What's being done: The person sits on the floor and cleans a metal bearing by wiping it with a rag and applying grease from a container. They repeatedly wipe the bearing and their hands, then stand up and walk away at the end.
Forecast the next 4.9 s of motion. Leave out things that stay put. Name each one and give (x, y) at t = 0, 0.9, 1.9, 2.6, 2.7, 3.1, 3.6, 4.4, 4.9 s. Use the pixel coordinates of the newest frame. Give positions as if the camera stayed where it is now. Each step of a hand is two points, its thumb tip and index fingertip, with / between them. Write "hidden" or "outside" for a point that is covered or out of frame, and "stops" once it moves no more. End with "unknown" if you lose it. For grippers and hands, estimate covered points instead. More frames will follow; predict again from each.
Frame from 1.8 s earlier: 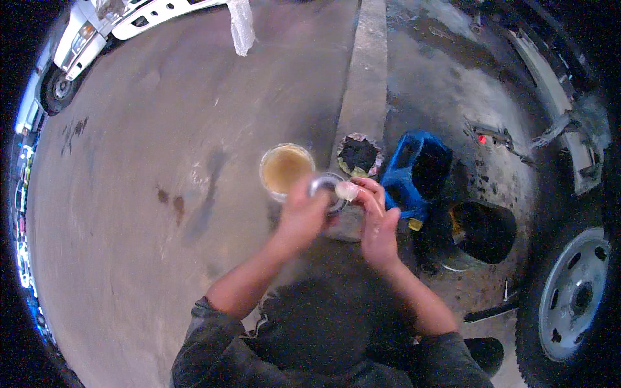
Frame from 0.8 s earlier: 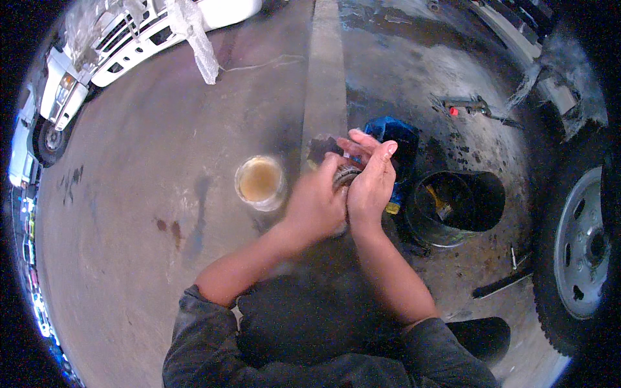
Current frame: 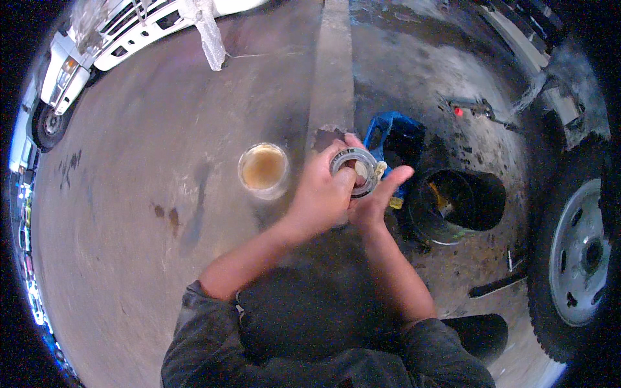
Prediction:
silver metal roller bearing: (354, 173) (348, 172) (341, 171) (327, 186) (328, 186) (329, 172) (335, 170) (334, 172) (340, 176)
left hand: (348, 170)/(356, 162) (340, 174)/(344, 165) (335, 170)/(338, 158) (329, 192)/(338, 173) (329, 190)/(335, 172) (327, 174)/(336, 171) (330, 173)/(328, 161) (328, 169)/(332, 161) (332, 180)/(338, 163)
right hand: (410, 166)/(350, 137) (424, 138)/(352, 108) (387, 139)/(331, 134) (333, 205)/(340, 182) (330, 205)/(342, 188) (387, 186)/(346, 138) (390, 138)/(347, 129) (379, 136)/(318, 136) (376, 116)/(330, 130)

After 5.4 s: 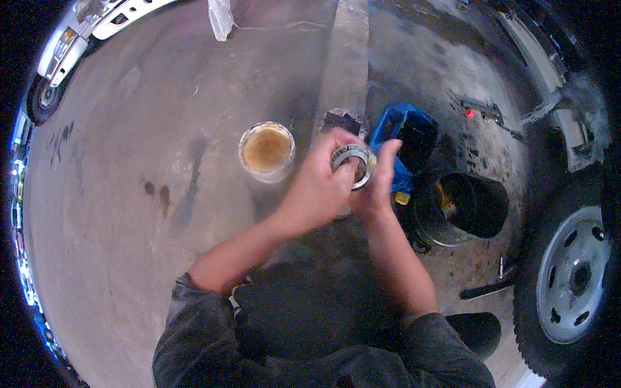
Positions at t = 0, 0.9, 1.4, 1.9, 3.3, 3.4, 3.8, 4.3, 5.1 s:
silver metal roller bearing: (351, 167) (348, 167) (345, 170) (331, 166) (221, 212) (222, 209) (255, 184) (337, 165) (397, 181)
left hand: (346, 165)/(349, 151) (337, 171)/(338, 154) (343, 170)/(344, 152) (324, 173)/(322, 150) (220, 213)/(211, 201) (221, 210)/(213, 198) (253, 185)/(253, 174) (327, 161)/(339, 160) (386, 166)/(403, 196)
right hand: (401, 141)/(340, 133) (411, 154)/(370, 122) (399, 211)/(366, 157) (411, 145)/(367, 116) (265, 120)/(275, 147) (266, 119)/(272, 149) (339, 116)/(278, 127) (416, 229)/(366, 161) (501, 239)/(445, 143)

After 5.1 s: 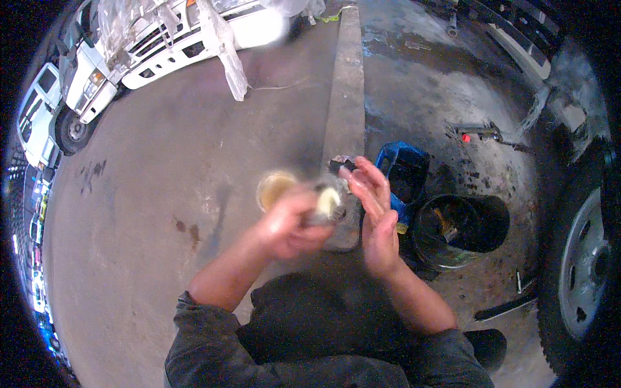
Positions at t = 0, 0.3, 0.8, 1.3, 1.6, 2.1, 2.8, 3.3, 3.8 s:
silver metal roller bearing: (328, 201) (330, 204) (384, 199) (378, 204) (379, 204) (388, 201) (387, 196) (380, 197) (379, 193)
left hand: (320, 193)/(332, 209) (326, 202)/(336, 200) (383, 207)/(381, 180) (373, 203)/(374, 193) (377, 204)/(385, 191) (388, 205)/(387, 183) (385, 196)/(387, 179) (376, 196)/(381, 184) (373, 193)/(371, 178)
right hand: (389, 226)/(347, 173) (374, 249)/(354, 184) (452, 177)/(398, 158) (474, 178)/(411, 129) (440, 180)/(378, 150) (435, 151)/(383, 155) (459, 173)/(400, 144) (449, 168)/(393, 146) (449, 176)/(394, 149)

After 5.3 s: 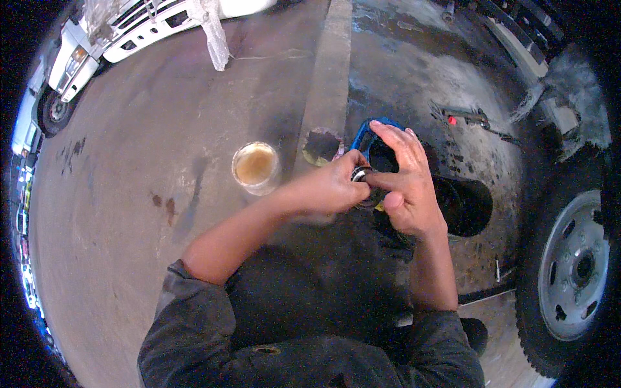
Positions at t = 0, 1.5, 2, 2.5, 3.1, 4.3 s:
silver metal roller bearing: (366, 187) (381, 171) (372, 172) (379, 173) (376, 163) (382, 166)
left hand: (365, 192)/(365, 165) (374, 179)/(381, 161) (371, 172)/(372, 165) (376, 179)/(385, 154) (375, 162)/(377, 150) (377, 172)/(376, 152)
right hand: (376, 199)/(376, 178) (436, 123)/(384, 121) (447, 149)/(378, 106) (433, 120)/(381, 118) (440, 148)/(376, 117) (444, 129)/(383, 114)

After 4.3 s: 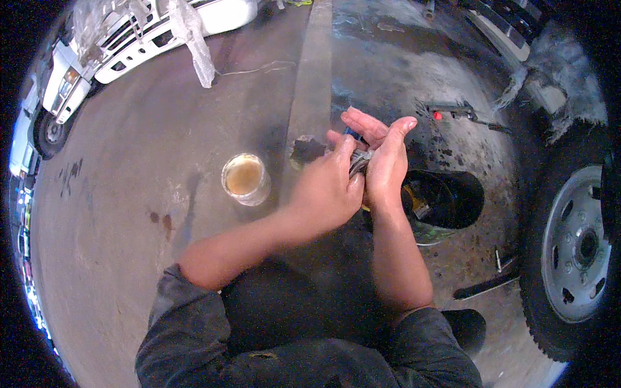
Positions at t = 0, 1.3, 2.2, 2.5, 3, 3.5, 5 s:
silver metal roller bearing: (358, 165) (343, 169) (355, 167) (349, 170) (352, 164) (349, 172) (350, 167)
left hand: (354, 171)/(351, 152) (339, 163)/(340, 146) (356, 175)/(355, 159) (347, 168)/(347, 159) (349, 164)/(347, 148) (343, 171)/(346, 161) (348, 168)/(354, 157)
right hand: (416, 121)/(356, 114) (385, 188)/(358, 167) (403, 123)/(355, 124) (443, 138)/(379, 100) (430, 151)/(372, 119) (427, 128)/(362, 106) (415, 145)/(352, 157)

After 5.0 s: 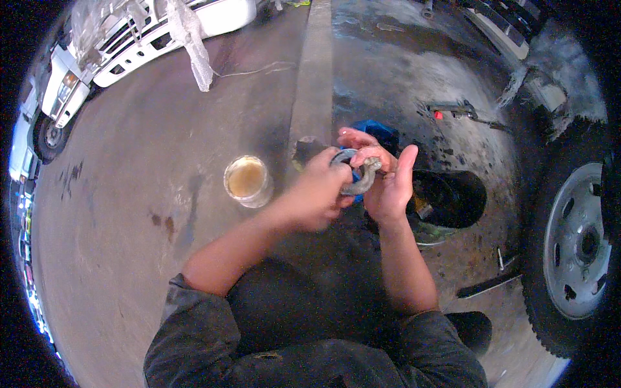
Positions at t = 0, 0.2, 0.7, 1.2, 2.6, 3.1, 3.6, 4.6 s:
silver metal roller bearing: (353, 172) (334, 153) (300, 155) (307, 175) hidden hidden hidden (221, 202)
left hand: (351, 173)/(357, 161) (335, 150)/(344, 157) (309, 155)/(312, 174) (305, 175)/(305, 165) (303, 121)/(298, 104) (310, 122)/(309, 116) (292, 118)/(300, 122) (224, 199)/(228, 201)
right hand: (418, 150)/(355, 163) (419, 190)/(349, 172) (450, 173)/(396, 138) (396, 163)/(358, 147) (395, 125)/(368, 113) (398, 96)/(363, 93) (416, 91)/(398, 91) (346, 169)/(375, 150)

